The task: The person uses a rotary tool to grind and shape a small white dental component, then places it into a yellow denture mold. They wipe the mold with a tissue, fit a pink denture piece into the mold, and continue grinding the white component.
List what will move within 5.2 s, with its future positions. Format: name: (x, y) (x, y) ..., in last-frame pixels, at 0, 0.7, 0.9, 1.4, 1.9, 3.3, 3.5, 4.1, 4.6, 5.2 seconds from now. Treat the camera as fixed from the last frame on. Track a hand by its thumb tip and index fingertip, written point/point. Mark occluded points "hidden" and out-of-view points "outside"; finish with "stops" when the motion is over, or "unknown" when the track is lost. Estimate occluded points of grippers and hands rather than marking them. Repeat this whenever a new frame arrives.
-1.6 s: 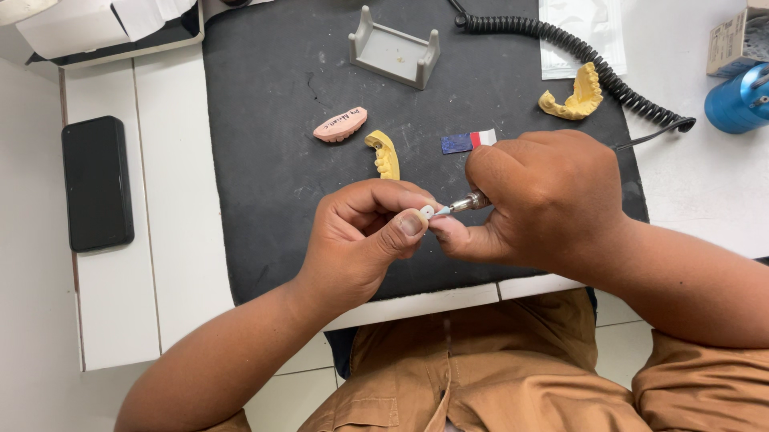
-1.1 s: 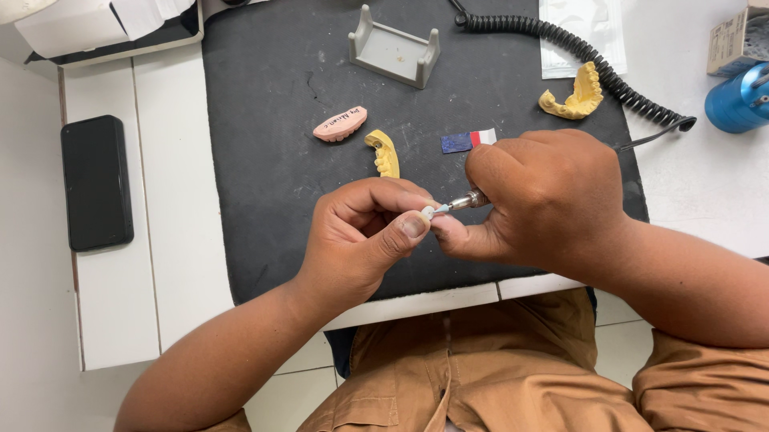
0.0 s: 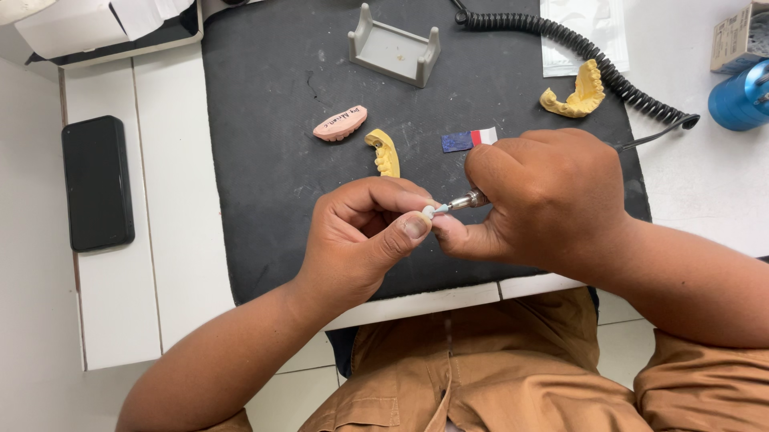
small white dental crown: (428, 211) (428, 211) (427, 211) (427, 210) (427, 211) (426, 211) (425, 211) (427, 213) (427, 209) (321, 184)
black corded rotary handpiece: (476, 198) (477, 198) (476, 199) (477, 199) (476, 200) (475, 202) (477, 198) (480, 202) (490, 248) (503, 232)
right hand: (434, 212)/(501, 195) (431, 213)/(499, 195) (432, 213)/(499, 196) (434, 213)/(499, 196) (431, 214)/(499, 197) (431, 214)/(496, 196) (427, 215)/(497, 194) (424, 219)/(499, 196) (437, 209)/(443, 198) (444, 220)/(438, 211)

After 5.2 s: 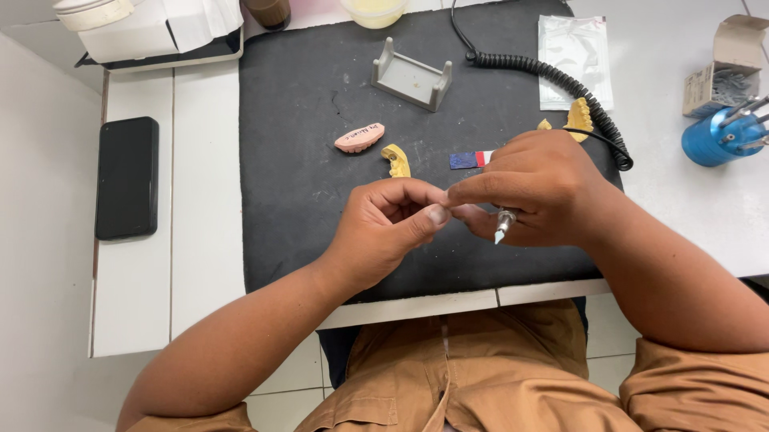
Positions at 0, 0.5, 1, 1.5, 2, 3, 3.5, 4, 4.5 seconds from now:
small white dental crown: (359, 167) (266, 133) (283, 127) (337, 160) (343, 168) (453, 228) stops
black corded rotary handpiece: (507, 217) (538, 159) (559, 121) outside (429, 1) (514, 214) (498, 216) stops
yellow U-shaped full-arch dental mold: (577, 121) (577, 121) (558, 147) (442, 16) (416, 54) stops
left hand: (440, 212)/(451, 204) (269, 141)/(279, 146) (280, 130)/(290, 127) (332, 163)/(337, 162) (343, 173)/(342, 170) (458, 239)/(445, 218) stops

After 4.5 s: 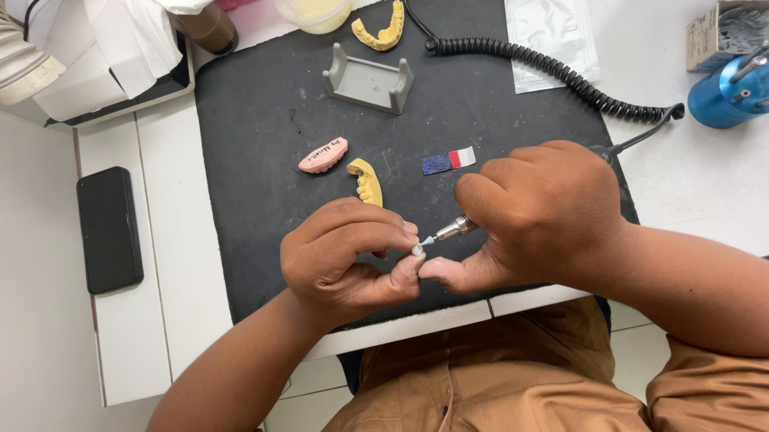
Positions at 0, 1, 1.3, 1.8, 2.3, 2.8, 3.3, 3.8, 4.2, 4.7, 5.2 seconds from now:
small white dental crown: (417, 250) (415, 249) (416, 250) (416, 252) (416, 252) (416, 250) (406, 237) (266, 114) (265, 103) (283, 108) (342, 168)
black corded rotary handpiece: (461, 224) (460, 227) (461, 225) (459, 226) (461, 226) (462, 226) (464, 223) (382, 31) (334, 69) (357, 57) (357, 57)
left hand: (425, 254)/(406, 238) (422, 253)/(403, 238) (422, 253)/(406, 237) (422, 254)/(406, 238) (422, 254)/(406, 238) (423, 254)/(405, 239) (401, 231)/(384, 218) (268, 118)/(268, 118) (267, 108)/(268, 108) (286, 111)/(281, 111) (344, 172)/(329, 163)
right hand: (414, 270)/(504, 220) (414, 268)/(503, 223) (418, 270)/(503, 220) (414, 268)/(502, 223) (414, 269)/(500, 221) (417, 270)/(503, 224) (429, 251)/(508, 213) (381, 65)/(377, 5) (353, 96)/(331, 31) outside outside

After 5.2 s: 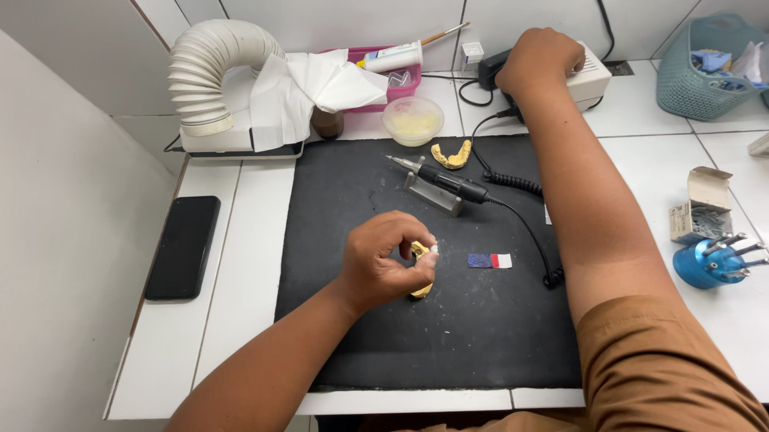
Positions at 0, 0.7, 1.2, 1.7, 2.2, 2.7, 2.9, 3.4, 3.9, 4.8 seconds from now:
small white dental crown: (434, 248) (429, 234) (457, 252) (509, 201) (511, 182) (509, 183) (505, 188) (514, 202) (498, 214) (493, 229)
yellow half-arch dental mold: (421, 264) (421, 264) (421, 264) (421, 264) (416, 264) (417, 290) (415, 285) (404, 248) (425, 257) (435, 268)
left hand: (433, 252)/(426, 242) (427, 238)/(428, 235) (461, 259)/(460, 255) (412, 301)/(429, 234) (417, 296)/(429, 242) (422, 308)/(443, 273) (420, 303)/(445, 266) (423, 248)/(410, 209) (431, 251)/(434, 218) (417, 233)/(449, 230)
right hand: (513, 81)/(535, 64) (501, 180)/(501, 145) (466, 268)/(462, 248) (511, 204)/(504, 193) (517, 183)/(501, 180) (514, 185)/(503, 175) (513, 187)/(497, 181) (525, 198)/(502, 200) (510, 216)/(492, 208) (500, 227)/(491, 223)

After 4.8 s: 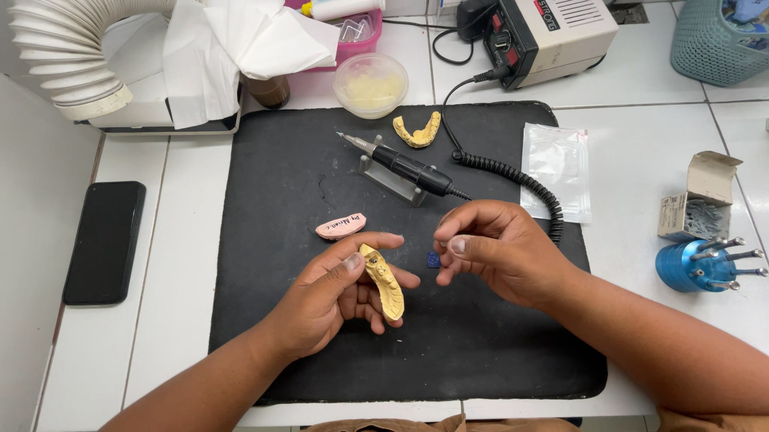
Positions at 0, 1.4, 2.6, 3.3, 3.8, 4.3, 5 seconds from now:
small white dental crown: (448, 245) (438, 242) (430, 253) (401, 260) (393, 261) (391, 257) (394, 263)
yellow half-arch dental mold: (384, 281) (387, 285) (378, 281) (393, 263) (388, 266) stops
left hand: (357, 251)/(398, 242) (358, 259)/(397, 246) (347, 259)/(377, 251) (377, 258)/(391, 243) (384, 273)/(391, 253) (379, 266)/(388, 248) (382, 273)/(393, 248)
right hand: (456, 243)/(446, 236) (447, 252)/(444, 230) (434, 266)/(433, 249) (410, 271)/(403, 254) (406, 273)/(397, 256) (406, 269)/(393, 252) (403, 272)/(401, 260)

